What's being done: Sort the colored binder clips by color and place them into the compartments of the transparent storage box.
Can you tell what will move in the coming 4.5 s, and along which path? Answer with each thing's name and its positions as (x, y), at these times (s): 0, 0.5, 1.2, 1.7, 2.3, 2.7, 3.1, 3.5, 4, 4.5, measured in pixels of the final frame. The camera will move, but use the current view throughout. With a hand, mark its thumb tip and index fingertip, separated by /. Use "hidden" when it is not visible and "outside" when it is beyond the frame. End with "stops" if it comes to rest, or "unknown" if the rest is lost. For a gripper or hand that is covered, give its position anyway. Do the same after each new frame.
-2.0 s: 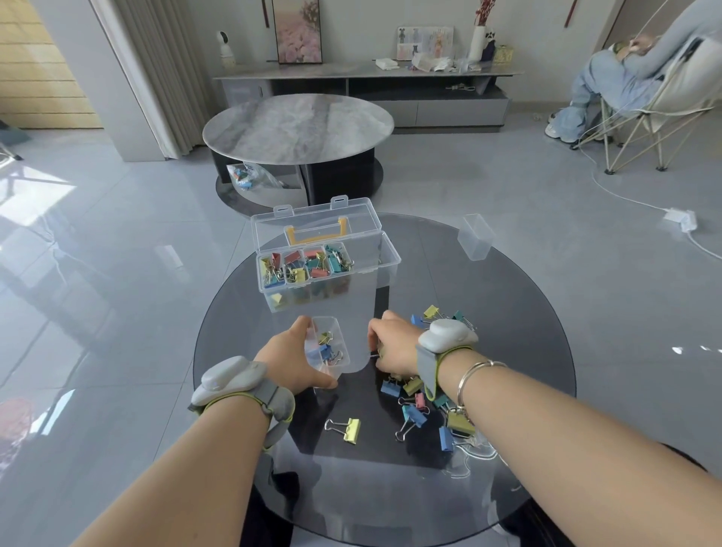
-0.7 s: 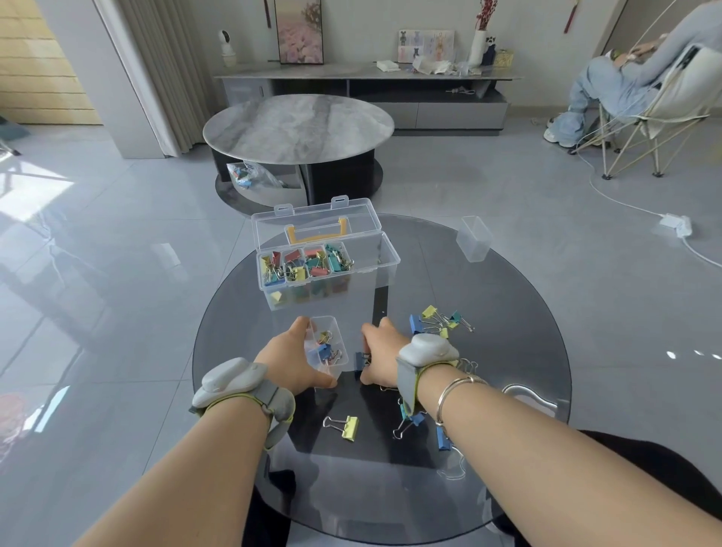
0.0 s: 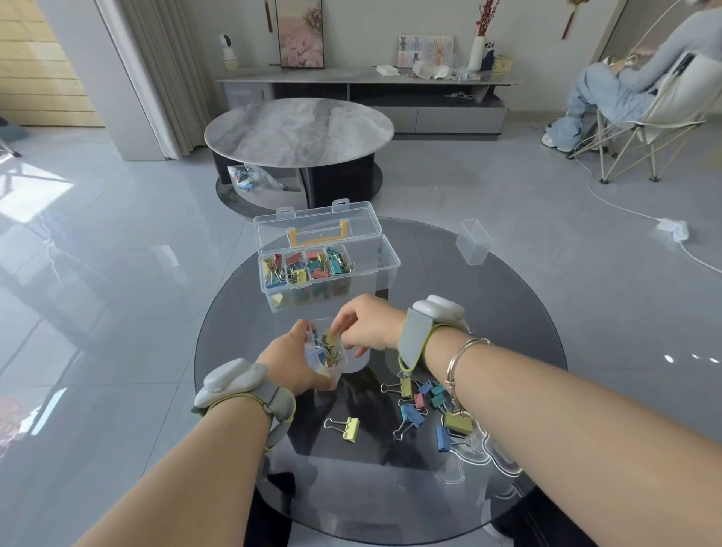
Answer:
small clear plastic container: (324, 346) (325, 346) (342, 351) (345, 354) (342, 354) (342, 354) (339, 359) (339, 364) (336, 362) (330, 355)
yellow binder clip: (350, 429) (350, 429) (350, 429) (350, 429) (350, 429) (350, 429) (350, 429) (350, 429) (350, 429) (343, 401)
pink binder clip: (419, 400) (419, 400) (408, 406) (373, 409) (373, 409) (373, 409) (373, 409) (373, 409) (373, 409) hidden
olive-yellow binder clip: (405, 387) (405, 387) (405, 387) (405, 387) (405, 387) (405, 387) (386, 366) (367, 346) hidden hidden
left hand: (339, 381)/(318, 332) (337, 381)/(316, 332) (349, 388)/(331, 335) (351, 389)/(334, 338) (352, 390)/(332, 337) (352, 389)/(332, 337) (350, 394)/(331, 341) (351, 401)/(332, 345) (352, 399)/(332, 345) (340, 392)/(322, 338)
right hand: (347, 334)/(329, 333) (368, 344)/(372, 324) (399, 394)/(396, 353) (398, 368)/(387, 351) (355, 331)/(346, 329) (381, 314)/(369, 314) (378, 376)/(374, 355) (351, 344)/(349, 333) (355, 349)/(347, 359) (346, 404)/(354, 378)

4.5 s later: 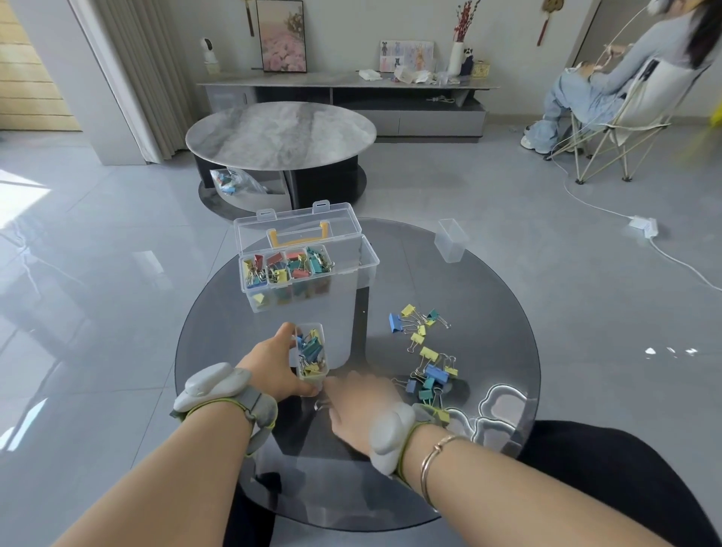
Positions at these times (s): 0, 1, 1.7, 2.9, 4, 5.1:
small clear plastic container: (310, 352) (316, 356) (313, 359) (355, 344) (347, 352) (343, 350)
yellow binder clip: (323, 396) (309, 341) (308, 342) hidden hidden hidden
left hand: (321, 387)/(302, 336) (333, 389)/(310, 339) (333, 390)/(313, 341) (364, 371)/(346, 321) (359, 375)/(338, 329) (358, 377)/(336, 331)
right hand: (327, 399)/(334, 373) (326, 336)/(327, 331) (314, 339)/(313, 337) (418, 331)/(421, 314) (357, 339)/(360, 332) (347, 339)/(351, 339)

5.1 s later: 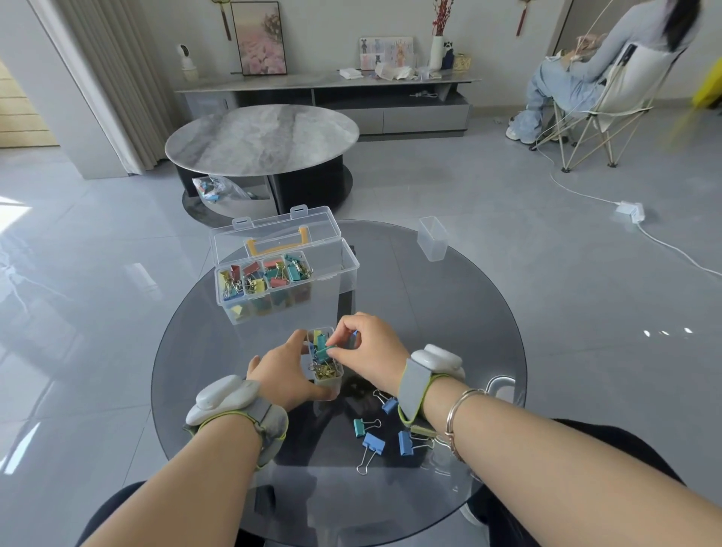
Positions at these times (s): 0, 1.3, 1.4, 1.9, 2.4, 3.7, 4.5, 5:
small clear plastic container: (324, 359) (326, 346) (325, 343) (321, 298) (322, 240) hidden (317, 263) (317, 263)
small clear plastic container: (432, 238) (432, 238) (432, 238) (432, 238) (432, 238) hidden (375, 286) (328, 316)
left hand: (340, 386)/(316, 339) (342, 364)/(314, 323) (343, 361)/(314, 320) (340, 320)/(312, 286) (337, 258)/(316, 227) (368, 272)/(347, 228) (406, 339)/(372, 274) (349, 343)/(306, 287)
right hand: (324, 349)/(329, 348) (321, 315)/(327, 312) (318, 326)/(334, 312) (336, 273)/(326, 297) (338, 222)/(327, 238) (420, 222)/(411, 225) (386, 275)/(395, 291) (342, 289)/(347, 307)

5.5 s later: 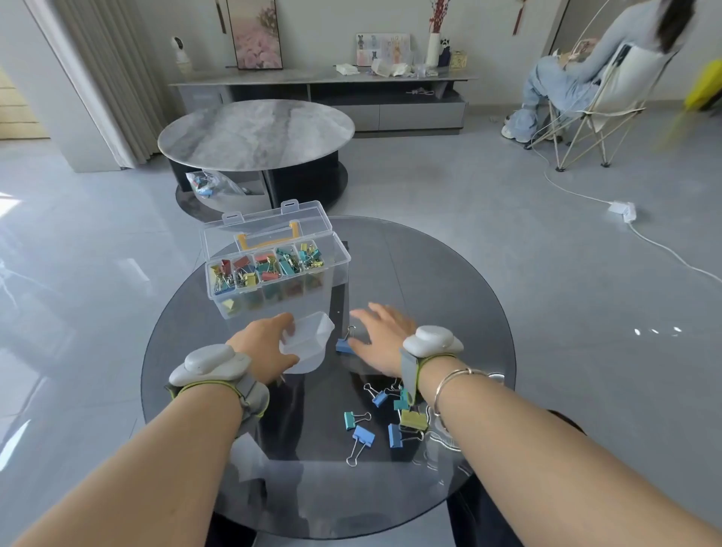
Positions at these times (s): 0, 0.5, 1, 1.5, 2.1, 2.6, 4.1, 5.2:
small clear plastic container: (307, 337) (318, 359) (320, 373) (317, 371) (316, 366) stops
blue binder clip: (344, 346) (344, 346) (344, 346) (352, 352) (356, 349) (316, 375) (310, 377) (313, 366)
teal binder clip: (350, 420) (350, 420) (350, 398) (356, 366) hidden hidden hidden hidden
blue binder clip: (363, 435) (367, 418) (370, 403) hidden hidden hidden (382, 407) (382, 407)
left hand: (297, 351)/(293, 331) (302, 370)/(303, 345) (294, 397)/(293, 371) (306, 392)/(295, 367) (304, 397)/(295, 365) (310, 393)/(297, 365) (312, 391)/(299, 362) (310, 387)/(298, 365)
right hand: (353, 338)/(354, 315) (347, 438)/(353, 358) (350, 400)/(362, 353) (356, 369)/(362, 352) (355, 356)/(364, 345) (316, 382)/(322, 378) (375, 354)/(378, 350) (341, 381)/(357, 335)

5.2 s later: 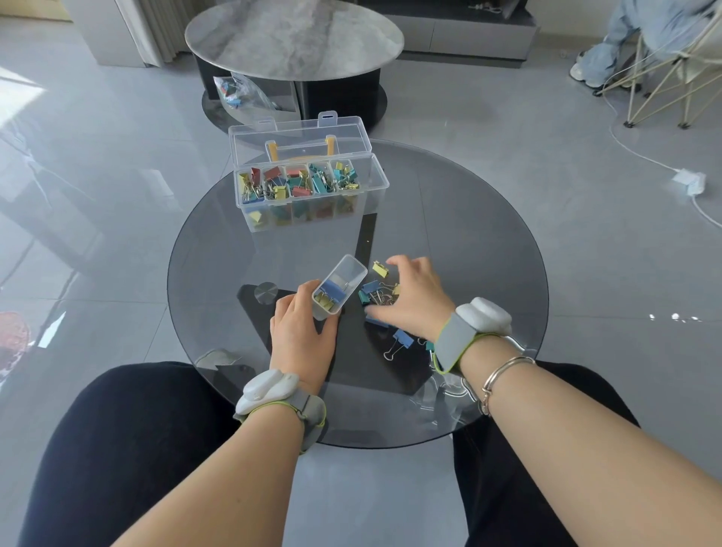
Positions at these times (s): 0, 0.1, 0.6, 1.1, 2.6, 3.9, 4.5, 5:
small clear plastic container: (340, 285) (340, 285) (338, 286) (339, 285) (335, 284) (336, 284) (354, 293) (363, 316)
left hand: (334, 308)/(324, 285) (334, 308)/(325, 285) (333, 308)/(324, 286) (334, 309)/(322, 286) (334, 307)/(319, 288) (334, 308)/(320, 286) (344, 313)/(339, 290) (346, 345)/(341, 309)
right hand: (365, 308)/(386, 266) (350, 324)/(376, 260) (379, 280)/(377, 270) (401, 283)/(387, 277) (383, 244)/(379, 255) (365, 267)/(378, 255) (376, 336)/(410, 287) (406, 339)/(417, 313)

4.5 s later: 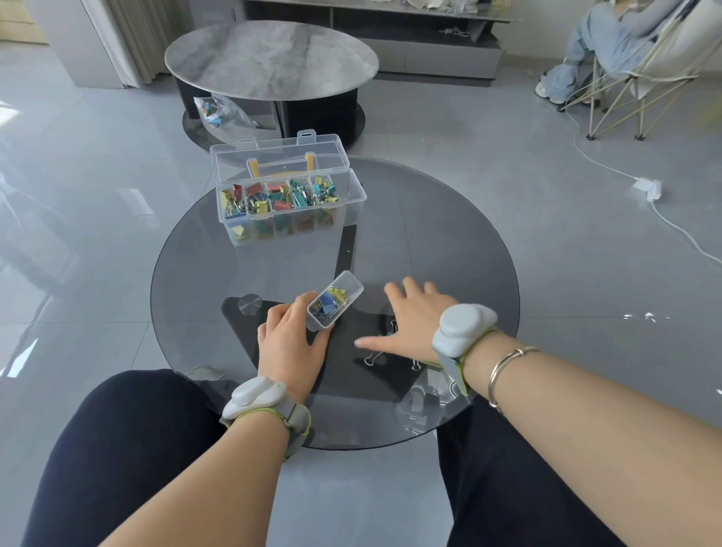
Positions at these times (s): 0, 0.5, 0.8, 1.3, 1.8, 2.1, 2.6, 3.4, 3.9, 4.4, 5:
small clear plastic container: (335, 300) (345, 322) (343, 321) (338, 318) (335, 316) (336, 316) (330, 313) (330, 313) (330, 314) (337, 317) (325, 319)
large yellow binder clip: (418, 367) (418, 367) (418, 367) (418, 367) (418, 367) (418, 367) hidden hidden hidden hidden (343, 323)
teal binder clip: hidden hidden hidden (394, 360) (394, 360) (394, 360) (394, 360) (394, 360) (394, 360) (361, 342) (323, 323)
blue binder clip: (372, 344) (372, 344) (372, 344) (372, 344) (367, 335) (383, 329) (370, 292) hidden hidden hidden hidden
left hand: (326, 320)/(320, 298) (329, 350)/(323, 316) (329, 348)/(321, 315) (332, 343)/(325, 316) (331, 342)/(320, 316) stops
right hand: (357, 340)/(389, 292) (387, 342)/(396, 317) (396, 340)/(393, 316) (350, 296)/(357, 294) (359, 338)/(366, 319) (376, 338)/(385, 316) (354, 298)/(360, 292) (374, 299)/(356, 282) (368, 362)/(406, 317) (391, 311)/(408, 315) (328, 320)/(338, 307)

